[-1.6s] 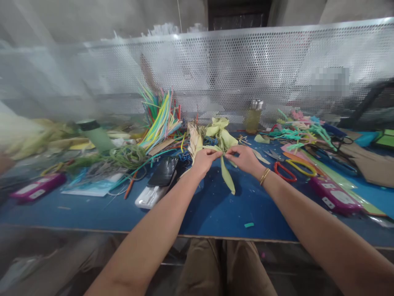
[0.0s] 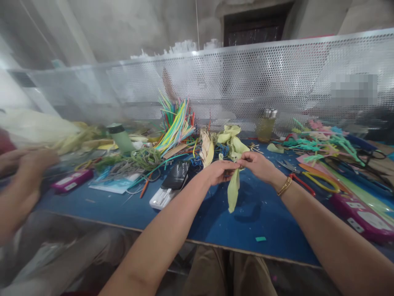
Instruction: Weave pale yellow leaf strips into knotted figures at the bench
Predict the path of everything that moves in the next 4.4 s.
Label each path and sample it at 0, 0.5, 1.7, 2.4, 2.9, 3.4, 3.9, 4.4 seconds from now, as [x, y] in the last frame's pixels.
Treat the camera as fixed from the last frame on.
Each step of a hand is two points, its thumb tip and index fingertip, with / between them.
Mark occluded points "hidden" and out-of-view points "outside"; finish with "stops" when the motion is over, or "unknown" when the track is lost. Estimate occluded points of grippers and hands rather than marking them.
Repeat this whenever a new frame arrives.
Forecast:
pale yellow leaf strip: [235, 181] [240, 173] [228, 158] [236, 168] [235, 175] [230, 178] [237, 177] [240, 179]
left hand: [243, 166]/[238, 168] [239, 159]/[233, 160] [236, 156]/[230, 156] [234, 154]/[228, 155] [238, 156]/[232, 159] [237, 164]/[230, 165] [242, 163]/[236, 165] [241, 164]/[232, 166]
right hand: [236, 161]/[242, 167] [239, 156]/[242, 161] [234, 163]/[234, 167] [238, 156]/[240, 163] [238, 161]/[238, 161] [239, 161]/[239, 165] [236, 158]/[235, 162] [236, 156]/[241, 164]

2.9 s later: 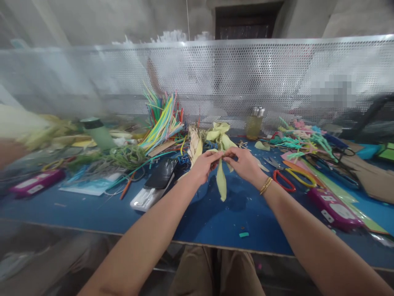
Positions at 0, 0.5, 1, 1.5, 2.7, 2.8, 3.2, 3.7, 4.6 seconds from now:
pale yellow leaf strip: [221, 173] [216, 176] [223, 175] [226, 177] [220, 158] [220, 158] [220, 163] [223, 155] [227, 167]
left hand: [224, 154]/[219, 157] [223, 161]/[217, 162] [228, 160]/[222, 163] [227, 162]/[219, 164] [221, 155]/[222, 154] [222, 155]/[222, 153] [222, 158]/[221, 155] [216, 159]/[215, 152] [223, 159]/[223, 162]
right hand: [224, 158]/[224, 159] [226, 159]/[226, 163] [223, 156]/[222, 160] [222, 154]/[228, 162] [226, 157]/[225, 161] [229, 155]/[228, 161] [224, 156]/[224, 158] [233, 152]/[233, 158] [227, 152]/[230, 152]

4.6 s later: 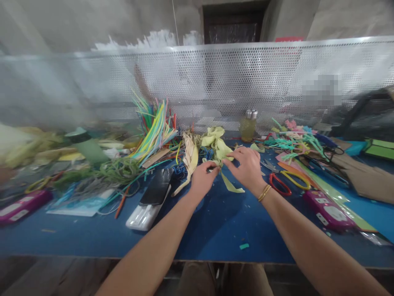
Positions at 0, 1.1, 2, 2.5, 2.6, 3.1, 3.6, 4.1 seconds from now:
pale yellow leaf strip: [225, 176] [224, 178] [213, 164] [211, 164] [212, 165] [219, 166] stops
left hand: [220, 169]/[220, 171] [221, 169]/[219, 171] [209, 162]/[209, 161] [206, 160]/[205, 159] [209, 160]/[207, 159] [217, 162]/[218, 158] [221, 165]/[219, 159] [223, 165]/[220, 159]
right hand: [223, 162]/[226, 161] [222, 161]/[224, 163] [223, 164]/[221, 172] [222, 166]/[220, 168] [220, 167]/[217, 169] [222, 163]/[220, 163] stops

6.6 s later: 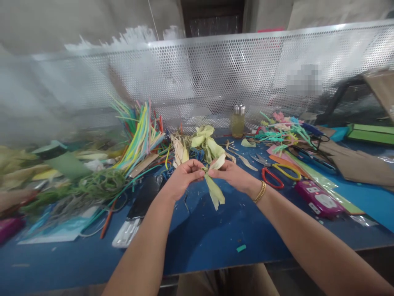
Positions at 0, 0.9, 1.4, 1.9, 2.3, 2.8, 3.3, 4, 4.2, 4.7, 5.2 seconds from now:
pale yellow leaf strip: [211, 179] [207, 176] [212, 179] [213, 176] [212, 170] [214, 166] [213, 163] [208, 172] [210, 172] [207, 169] [206, 174]
left hand: [206, 173]/[202, 169] [202, 169]/[199, 165] [206, 170]/[203, 167] [205, 169]/[202, 166] [201, 163]/[204, 160] [210, 167]/[210, 163] [209, 165]/[207, 159] [205, 164]/[200, 162] [211, 167]/[208, 165] [212, 169]/[208, 166] [209, 175]/[204, 170]
right hand: [208, 173]/[211, 172] [210, 172]/[212, 169] [202, 183]/[209, 171] [205, 168]/[206, 167] [208, 165]/[211, 163] [211, 164]/[213, 163] [210, 164]/[213, 164] [208, 171]/[202, 173] [215, 164]/[211, 166] [212, 164]/[215, 166] [206, 170]/[208, 169]

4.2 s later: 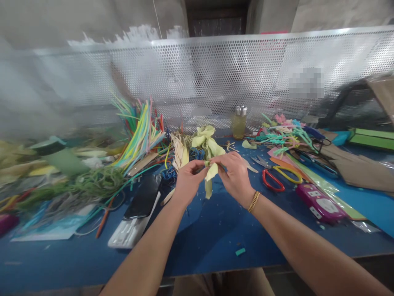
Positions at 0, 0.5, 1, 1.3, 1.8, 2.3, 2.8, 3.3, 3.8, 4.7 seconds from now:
pale yellow leaf strip: [210, 173] [207, 169] [206, 174] [205, 174] [205, 174] [213, 162] [213, 164] stops
left hand: [211, 168]/[208, 166] [212, 170]/[209, 167] [208, 176]/[204, 170] [207, 177]/[201, 169] [210, 175]/[204, 166] [197, 158]/[200, 168] [211, 165]/[216, 165] [211, 168]/[210, 173] [113, 205]/[121, 197] [106, 169]/[110, 164]
right hand: [215, 164]/[211, 167] [212, 165]/[215, 167] [206, 171]/[208, 169] [206, 172]/[208, 177] [208, 171]/[209, 177] [215, 160]/[215, 165] [213, 162]/[214, 169] [213, 163]/[215, 170] stops

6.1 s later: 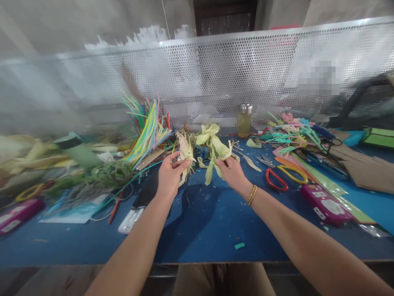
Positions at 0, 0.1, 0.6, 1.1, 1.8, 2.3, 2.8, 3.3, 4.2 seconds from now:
pale yellow leaf strip: [215, 163] [216, 162] [215, 163] [215, 162] [213, 175] [209, 175] stops
short thin leaf strip: [183, 164] [183, 163] [182, 162] [184, 161] [189, 164] [190, 165] [193, 167] [196, 168] [200, 164]
left hand: [192, 162]/[180, 153] [191, 162]/[181, 153] [192, 164]/[183, 158] [191, 162]/[185, 158] [195, 164]/[190, 159] [201, 168]/[193, 156] [202, 170]/[192, 152] [206, 174]/[195, 152] [202, 169]/[201, 166]
right hand: [217, 160]/[219, 167] [217, 160]/[219, 167] [217, 160]/[219, 167] [216, 161]/[217, 166] [215, 171]/[221, 178] [207, 169]/[209, 169] [205, 170]/[206, 167] [206, 168]/[205, 168] [208, 166]/[209, 166]

